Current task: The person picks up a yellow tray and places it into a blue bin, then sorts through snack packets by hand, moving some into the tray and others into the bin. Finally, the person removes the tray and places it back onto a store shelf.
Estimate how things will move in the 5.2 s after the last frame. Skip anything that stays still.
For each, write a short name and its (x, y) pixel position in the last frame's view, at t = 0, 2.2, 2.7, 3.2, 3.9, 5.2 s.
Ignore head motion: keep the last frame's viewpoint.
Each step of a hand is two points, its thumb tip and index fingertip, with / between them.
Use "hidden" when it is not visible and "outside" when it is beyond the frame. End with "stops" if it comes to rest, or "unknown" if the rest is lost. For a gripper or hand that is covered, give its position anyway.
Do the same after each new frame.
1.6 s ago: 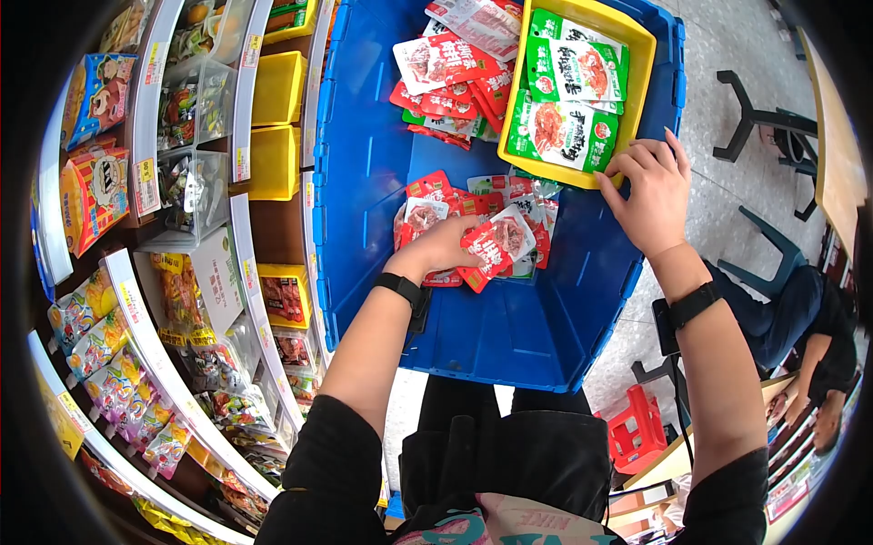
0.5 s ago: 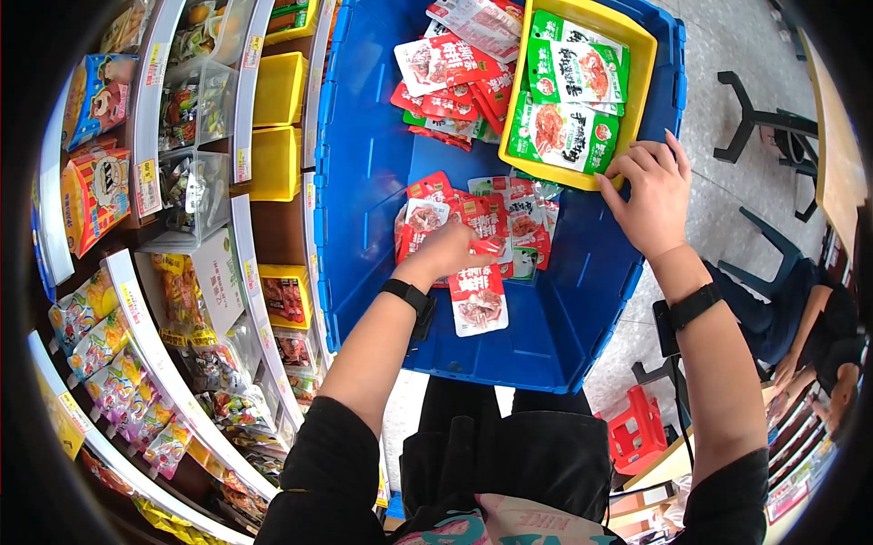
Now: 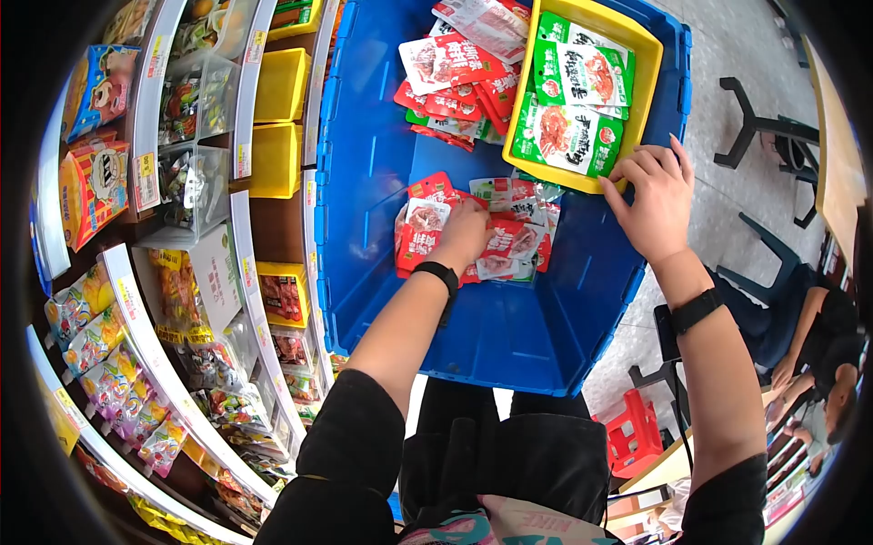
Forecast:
red and white snack packet: (476, 211) (440, 159) stops
red and silver snack packet: hidden hidden (473, 235) (435, 211) stops
left hand: (493, 233)/(487, 222) (487, 243)/(491, 242) (451, 210)/(452, 197) (493, 199)/(493, 190) (518, 222)/(524, 213) (494, 241)/(485, 230)

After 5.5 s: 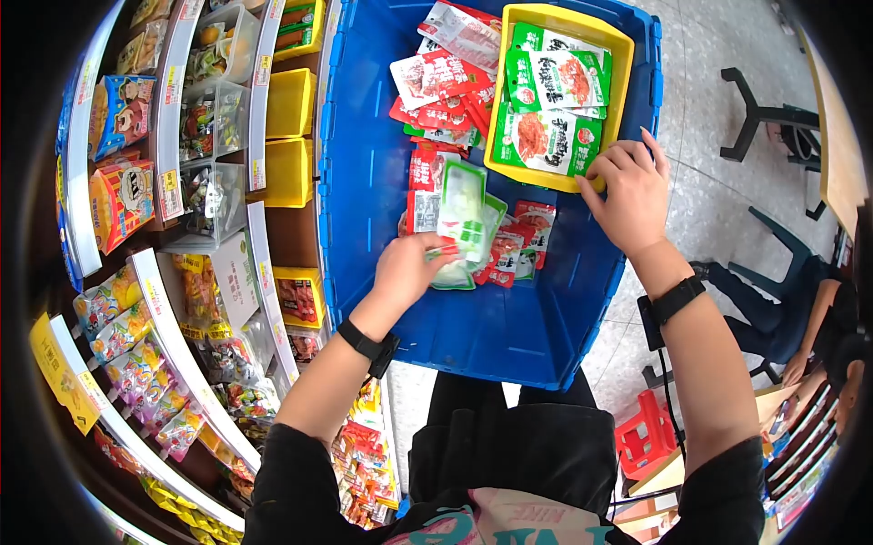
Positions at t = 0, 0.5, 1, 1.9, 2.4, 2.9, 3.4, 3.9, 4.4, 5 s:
bunch of pale green snack packets: (465, 218) (456, 210) (457, 197) (462, 199) (458, 198) (462, 196) (463, 182) (464, 185) (479, 198) (473, 210)
left hand: (451, 261)/(443, 252) (426, 208)/(417, 203) (516, 270)/(523, 263) (440, 224)/(438, 225) (422, 209)/(419, 206) (443, 163)/(454, 146) (466, 205)/(449, 198) (441, 200)/(427, 190) (461, 211)/(455, 199) (455, 238)/(436, 220)

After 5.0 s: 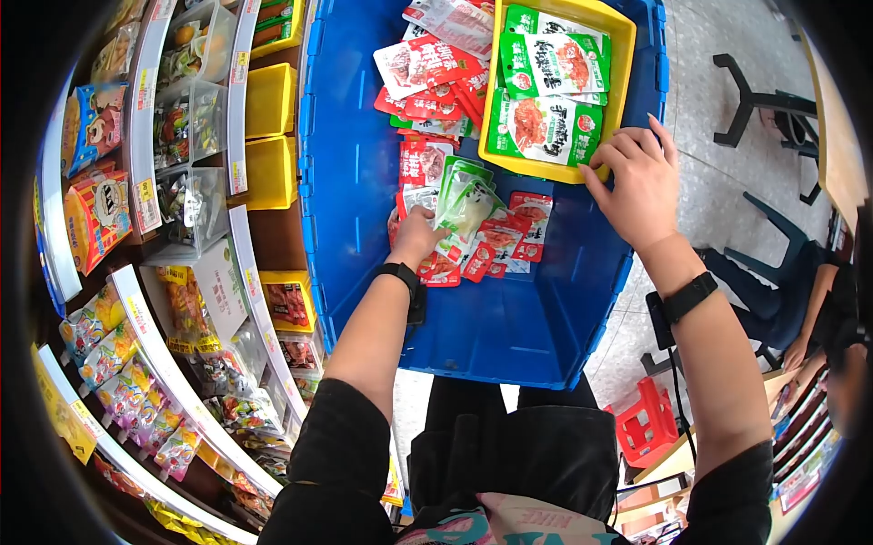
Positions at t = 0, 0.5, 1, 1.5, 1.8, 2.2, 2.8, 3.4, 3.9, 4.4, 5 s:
bunch of pale green snack packets: (467, 204) (463, 203) (414, 324) (419, 446) (424, 501) (393, 526) (387, 523) (388, 490) (361, 450) (335, 410) (336, 412)
left hand: (449, 234)/(427, 215) (438, 238)/(424, 229) (382, 346)/(375, 340) (408, 436)/(404, 432) (426, 479)/(425, 481) (382, 519)/(365, 515) (402, 522)/(391, 501) (393, 491)/(391, 474) (361, 450)/(364, 442) (332, 417)/(336, 407) (344, 423)/(338, 428)
right hand: (591, 167)/(604, 170) (591, 168)/(603, 170) (589, 170)/(603, 172) (564, 206)/(570, 176) (472, 470)/(408, 446) (429, 501)/(407, 477) (408, 524)/(402, 508) (432, 493)/(420, 476) (420, 473)/(418, 461) (448, 474)/(451, 465) (456, 464)/(460, 454)

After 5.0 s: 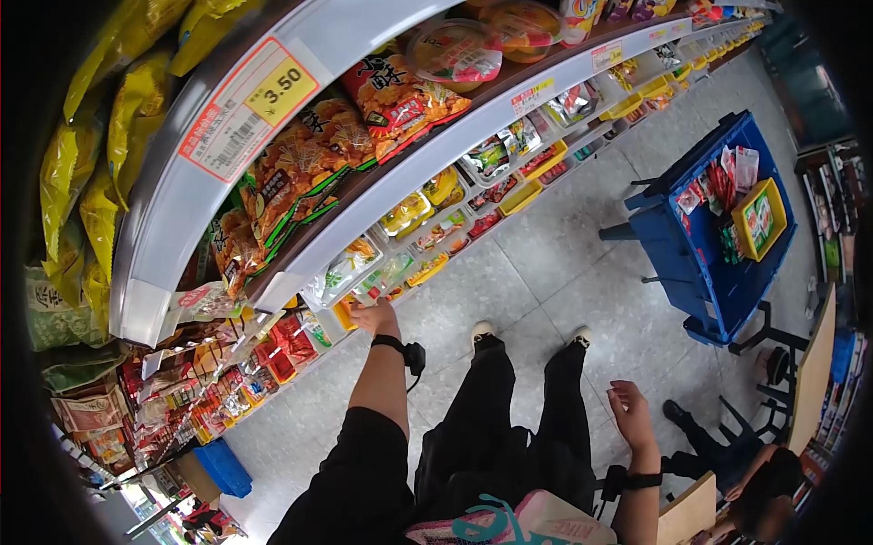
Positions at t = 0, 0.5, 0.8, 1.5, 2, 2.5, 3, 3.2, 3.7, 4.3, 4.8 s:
green and white snack packet: hidden hidden hidden hidden hidden (704, 180) (702, 183) (703, 187) (693, 210) (767, 187) (767, 220)
lime green and orange snack packet: hidden hidden hidden hidden hidden hidden hidden hidden (696, 235) (713, 222) (729, 210)
left hand: (375, 297)/(356, 298) (387, 287)/(359, 273) (397, 313)/(369, 299) (613, 311)/(613, 294) (739, 258)/(734, 248) (707, 221)/(703, 226) (701, 195)/(697, 200) (702, 198)/(698, 203) (686, 218)/(679, 220) (769, 200)/(760, 215) (761, 243)/(767, 234)
right hand: (610, 394)/(613, 386) (616, 403)/(619, 395) (632, 396)/(634, 388) (745, 337)/(745, 329) (767, 282)/(780, 269) (759, 272)/(779, 268) stops

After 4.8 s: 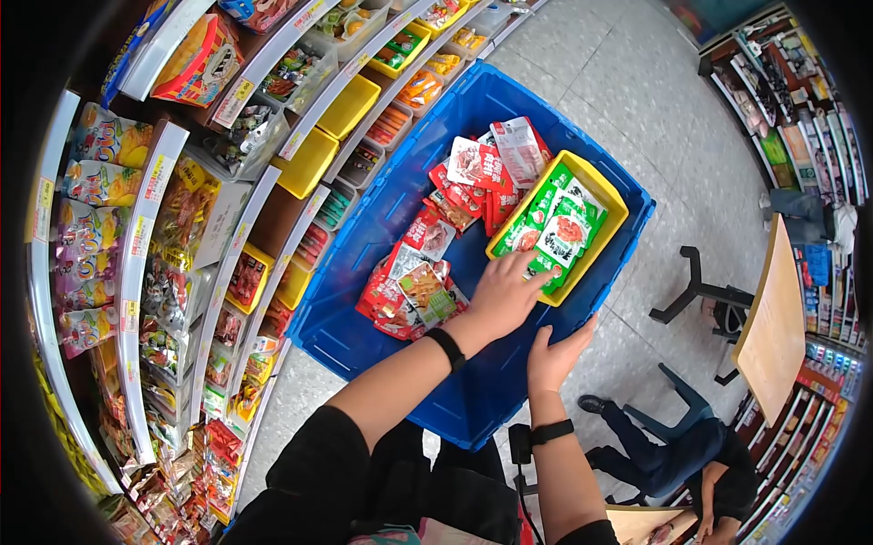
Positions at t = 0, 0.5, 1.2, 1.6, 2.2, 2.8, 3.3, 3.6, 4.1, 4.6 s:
green and white snack packet: (557, 238) (574, 225) (577, 203) stops
lime green and orange snack packet: (427, 294) (427, 294) (427, 294) (436, 301) (452, 312) (433, 301) (268, 392) (246, 384) (219, 372) (215, 376)
left hand: (536, 291)/(551, 270) (550, 230)/(559, 228) (540, 225)/(550, 209) (416, 285)/(422, 274) (444, 298)/(444, 291) (433, 310)/(423, 292) (261, 393)/(267, 387) (244, 388)/(252, 384) (236, 369)/(222, 360) (235, 376)/(223, 372)
right hand: (551, 330)/(599, 314) (553, 331)/(600, 315) (552, 329)/(598, 314) (553, 329)/(599, 312) (553, 330)/(597, 314) (556, 324)/(599, 307) (565, 316)/(600, 302) (573, 311)/(610, 300) (587, 309)/(622, 299) (589, 309)/(624, 300)

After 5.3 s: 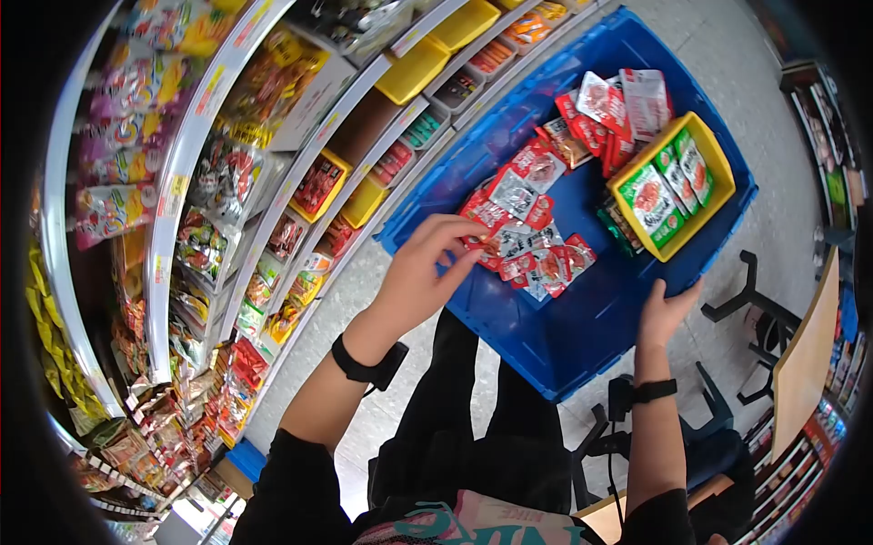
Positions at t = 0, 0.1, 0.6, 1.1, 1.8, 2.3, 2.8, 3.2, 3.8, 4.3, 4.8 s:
yellow plastic tray: (671, 185) (671, 185) (671, 185) (675, 184) (666, 187) (552, 171) (321, 272) (332, 272) (349, 173) (362, 130) (366, 113)
left hand: (475, 257)/(480, 231) (524, 261)/(531, 233) (563, 257)/(559, 244) (609, 164)/(608, 171) (606, 186)/(596, 183) (469, 231)/(463, 232) (304, 341)/(316, 343) (312, 320)/(321, 329) (321, 216)/(319, 222) (341, 159)/(344, 168) (364, 163)/(359, 137)

